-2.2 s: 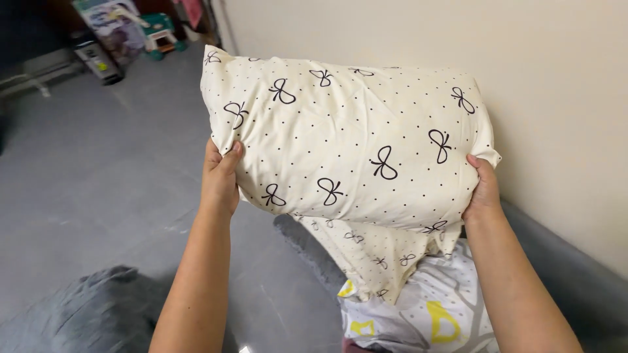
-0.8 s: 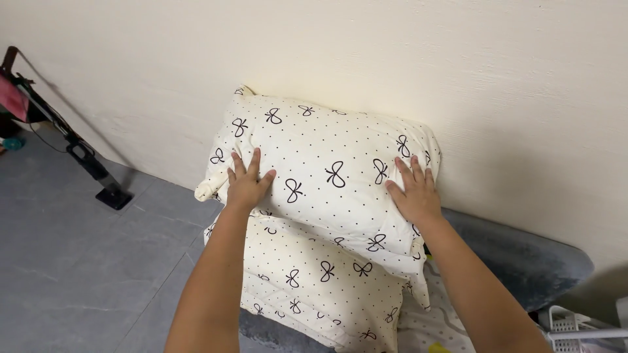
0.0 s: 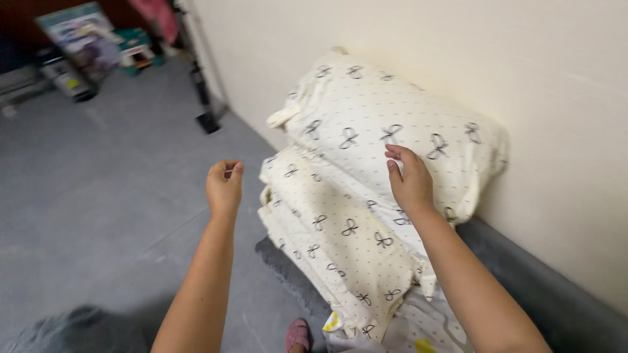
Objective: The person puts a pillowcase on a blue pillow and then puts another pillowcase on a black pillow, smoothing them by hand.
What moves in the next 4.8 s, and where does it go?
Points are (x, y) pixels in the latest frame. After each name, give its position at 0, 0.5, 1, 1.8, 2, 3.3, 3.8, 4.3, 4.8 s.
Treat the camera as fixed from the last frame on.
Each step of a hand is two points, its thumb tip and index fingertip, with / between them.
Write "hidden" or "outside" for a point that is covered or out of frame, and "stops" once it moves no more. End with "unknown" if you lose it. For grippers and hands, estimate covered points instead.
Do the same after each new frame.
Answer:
left hand: (240, 164)/(238, 165) (82, 275)/(89, 289) outside unknown
right hand: (390, 163)/(389, 147) (264, 199)/(267, 199) (93, 304)/(103, 302) outside outside unknown

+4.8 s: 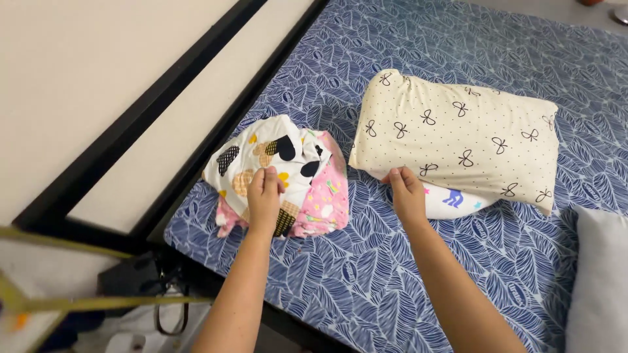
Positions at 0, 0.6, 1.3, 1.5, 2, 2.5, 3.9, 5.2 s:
white heart-print sheet: (263, 162) (257, 165) (238, 134) (248, 94) (272, 101) (250, 53) (264, 132) (264, 132)
cream bow-print pillowcase: hidden hidden hidden (227, 178) (227, 178) (227, 178) (267, 150) (414, 183)
left hand: (269, 167)/(275, 183) (307, 213)/(283, 184) (194, 84)/(193, 66) (166, 22)/outside (180, 54)/(181, 31) (160, 29)/(154, 3) (260, 153)/(260, 143) (354, 144)/(354, 138)
right hand: (394, 170)/(387, 180) (374, 179)/(369, 188) (293, 173)/(326, 133) (265, 152)/(296, 122) (357, 85)/(362, 65) (322, 49)/(343, 16) (306, 150)/(307, 149) (487, 190)/(504, 191)

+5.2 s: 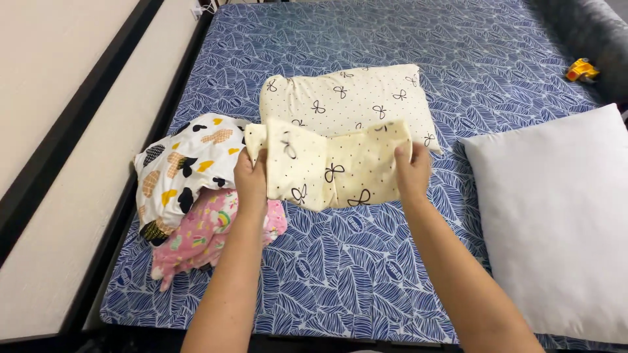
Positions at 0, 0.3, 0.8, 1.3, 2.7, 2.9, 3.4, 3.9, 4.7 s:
cream bow-print pillowcase: (334, 167) (338, 191) (366, 202) (355, 195) (390, 206) (415, 225) (380, 253) (382, 234) (382, 245)
left hand: (267, 150)/(267, 145) (338, 174)/(338, 168) (320, 182)/(321, 177) (366, 188)/(367, 180) (343, 167)/(335, 161) (336, 194)/(328, 183) (386, 195)/(383, 187) (416, 203)/(389, 161) (387, 195)/(383, 167)
right hand: (396, 151)/(411, 147) (352, 167)/(356, 155) (421, 167)/(420, 167) (377, 204)/(388, 186) (544, 138)/(524, 132) (566, 119)/(536, 120) (382, 205)/(390, 187) (411, 183)/(415, 176) (387, 189)/(387, 172)

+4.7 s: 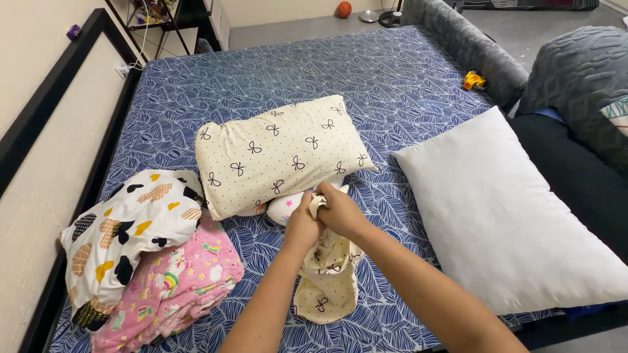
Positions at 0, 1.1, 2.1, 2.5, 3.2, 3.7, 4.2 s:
cream bow-print pillowcase: (327, 265) (313, 211) (321, 216) (322, 213) (376, 209) (367, 236) (345, 236)
left hand: (322, 215)/(314, 189) (315, 204)/(264, 168) (282, 179)/(275, 176) (304, 177)/(300, 165) (349, 178)/(352, 174) (320, 200)/(327, 204) (287, 183)/(309, 179)
right hand: (320, 209)/(317, 193) (322, 191)/(328, 169) (375, 204)/(376, 197) (344, 203)/(352, 204) (388, 222)/(401, 200) (399, 203)/(389, 202) (379, 225)/(372, 216)

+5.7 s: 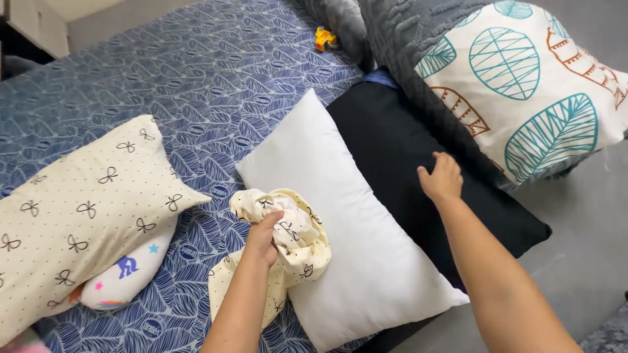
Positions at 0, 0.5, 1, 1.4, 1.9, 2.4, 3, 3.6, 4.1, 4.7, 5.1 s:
cream bow-print pillowcase: (286, 245) (291, 240) (276, 241) (227, 261) (48, 343) outside outside outside outside outside outside
black pillow with blue corner: (427, 176) (422, 175) (410, 183) (389, 221) outside outside (207, 352) (159, 334) (161, 338) outside outside
left hand: (281, 213)/(283, 208) (284, 201)/(285, 198) (267, 205)/(268, 201) (201, 234)/(207, 222) outside outside outside outside/(42, 351) (60, 344)/(72, 333) outside outside
right hand: (420, 171)/(435, 156) (426, 171)/(463, 150) (405, 171)/(416, 171) (394, 131)/(414, 121) (120, 271)/(136, 269) (239, 287)/(255, 272) (241, 273)/(262, 251) (208, 232)/(223, 215) (158, 280)/(173, 258) outside/(71, 343) outside

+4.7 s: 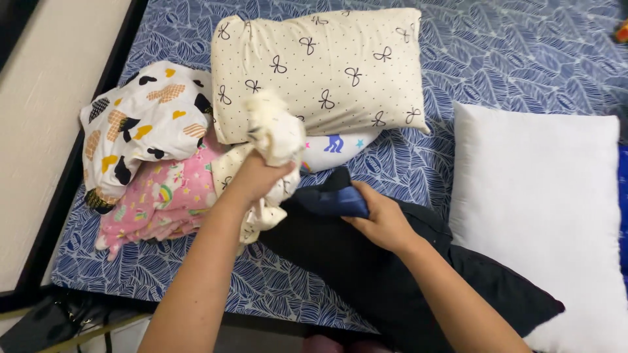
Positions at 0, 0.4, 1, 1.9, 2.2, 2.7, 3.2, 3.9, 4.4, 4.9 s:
cream bow-print pillowcase: (267, 157) (303, 216) (315, 214) (305, 177) (267, 181) (339, 220) (366, 240) (381, 196) (405, 221) (411, 213)
black pillow with blue corner: (402, 270) (416, 324) (402, 343) (402, 330) (389, 342) (390, 339) outside (408, 331) (427, 320) (447, 326)
left hand: (289, 160)/(282, 144) (356, 241)/(356, 229) (334, 237)/(352, 210) (307, 159)/(299, 145) (263, 135)/(258, 115) (327, 213)/(339, 200) (345, 264)/(364, 257) (274, 207)/(283, 196) (314, 260)/(324, 238) (337, 250)/(342, 230)
right hand: (345, 215)/(353, 180) (322, 222)/(326, 206) (334, 217)/(335, 199) (328, 236)/(337, 204) (341, 260)/(331, 218) (319, 238)/(317, 203) (341, 218)/(340, 186) (432, 166)/(434, 142) (424, 171)/(426, 160) (392, 215)/(396, 196)

